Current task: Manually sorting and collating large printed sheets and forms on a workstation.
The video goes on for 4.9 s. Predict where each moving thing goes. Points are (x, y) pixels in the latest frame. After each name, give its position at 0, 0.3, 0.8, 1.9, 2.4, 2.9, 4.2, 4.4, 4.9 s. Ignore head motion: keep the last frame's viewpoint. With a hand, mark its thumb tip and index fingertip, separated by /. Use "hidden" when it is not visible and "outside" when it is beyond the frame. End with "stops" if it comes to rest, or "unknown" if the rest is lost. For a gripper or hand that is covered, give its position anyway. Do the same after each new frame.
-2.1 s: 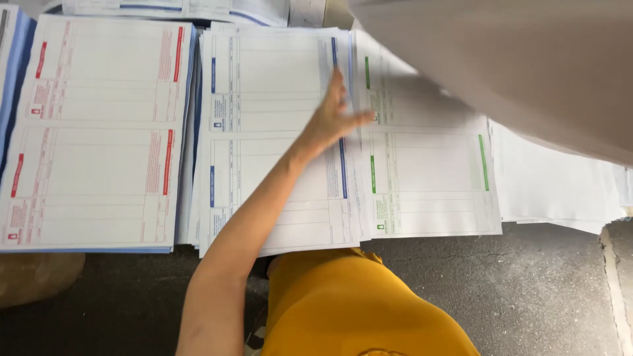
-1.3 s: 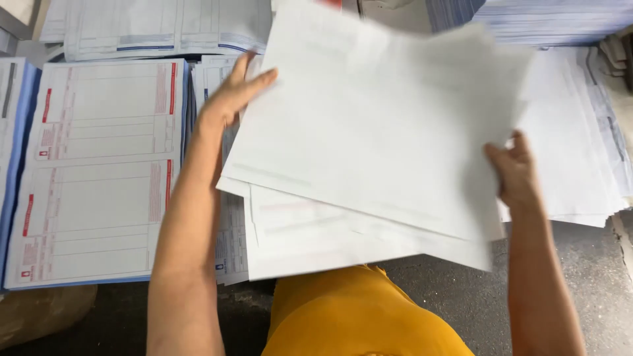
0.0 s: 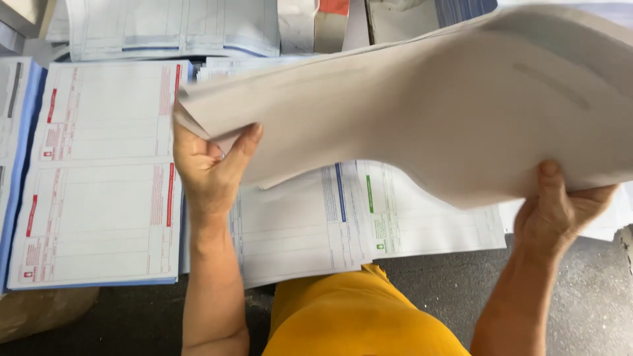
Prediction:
bundle of large white form sheets: (415, 114) (415, 111) (435, 125) hidden hidden hidden hidden hidden hidden
left hand: (265, 128)/(231, 98) (261, 133)/(216, 91) (271, 138)/(252, 103) (218, 185)/(225, 170) outside outside outside outside outside
right hand: (538, 167)/(578, 145) (546, 161)/(581, 150) (528, 156)/(541, 141) unknown

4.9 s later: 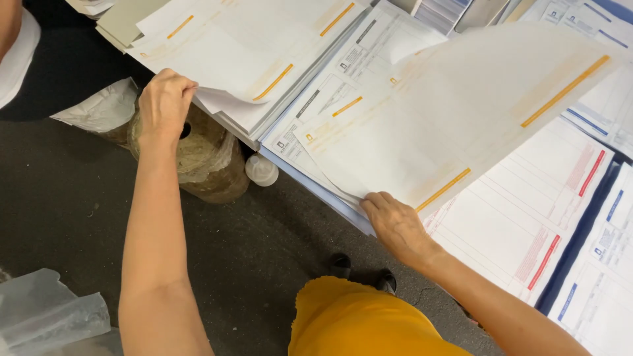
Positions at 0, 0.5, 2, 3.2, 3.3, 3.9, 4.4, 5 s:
form set with orange-printed top sheet: (455, 114) (434, 116) (559, 210) outside outside outside outside outside
form set with orange-printed top sheet: (252, 44) (257, 46) (258, 46) (395, 102) (415, 110) (484, 213) (501, 212) (498, 226)
left hand: (193, 89)/(194, 86) (204, 106)/(205, 102) (220, 85)/(228, 70) (355, 145)/(350, 122) (397, 170)/(403, 138) (494, 326)/(512, 314) (495, 334)/(507, 316) (498, 333)/(506, 326)
right hand: (378, 215)/(366, 201) (438, 170)/(436, 156) (466, 317)/(481, 291) unknown

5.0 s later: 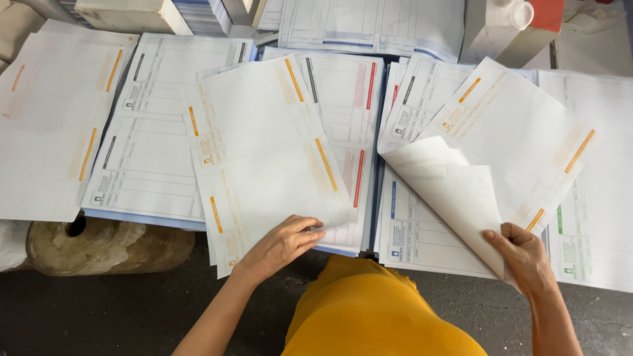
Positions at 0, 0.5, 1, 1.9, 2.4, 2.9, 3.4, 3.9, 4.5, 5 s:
form set with orange-printed top sheet: (490, 163) (491, 170) (517, 151) outside outside outside outside outside outside outside
form set with orange-printed top sheet: (267, 163) (265, 156) (320, 161) (459, 167) (491, 170) (539, 166) (514, 190) (582, 118) hidden hidden
left hand: (315, 247)/(322, 237) (281, 206)/(271, 191) (369, 213)/(386, 199) (472, 251)/(462, 251) (480, 219)/(471, 209) (590, 265)/(593, 262) (596, 272)/(579, 262) outside (559, 113)/(520, 49) (586, 107)/(546, 28)
right hand: (486, 233)/(496, 251) (487, 241)/(487, 238) (556, 204)/(570, 179) outside outside outside outside outside unknown

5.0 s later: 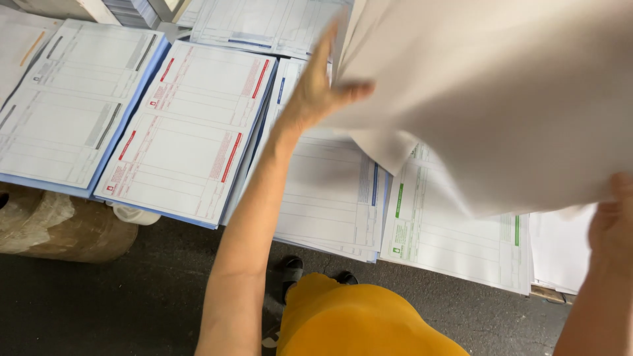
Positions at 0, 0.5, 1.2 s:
form set with orange-printed top sheet: (490, 99) (474, 108) (471, 119)
left hand: (370, 92)/(340, 24) (345, 100)/(326, 58) (351, 101)/(326, 50)

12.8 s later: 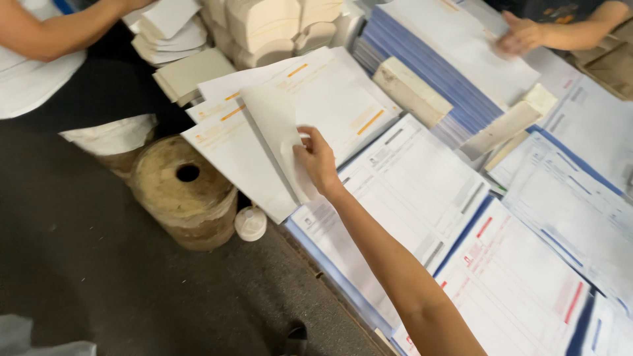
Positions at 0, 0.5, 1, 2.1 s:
orange-printed form sheets: (312, 109) (328, 160) (396, 185) (415, 194)
right hand: (295, 147)/(296, 129) (319, 242)/(314, 236) (364, 260)/(360, 254) (418, 242)/(420, 243)

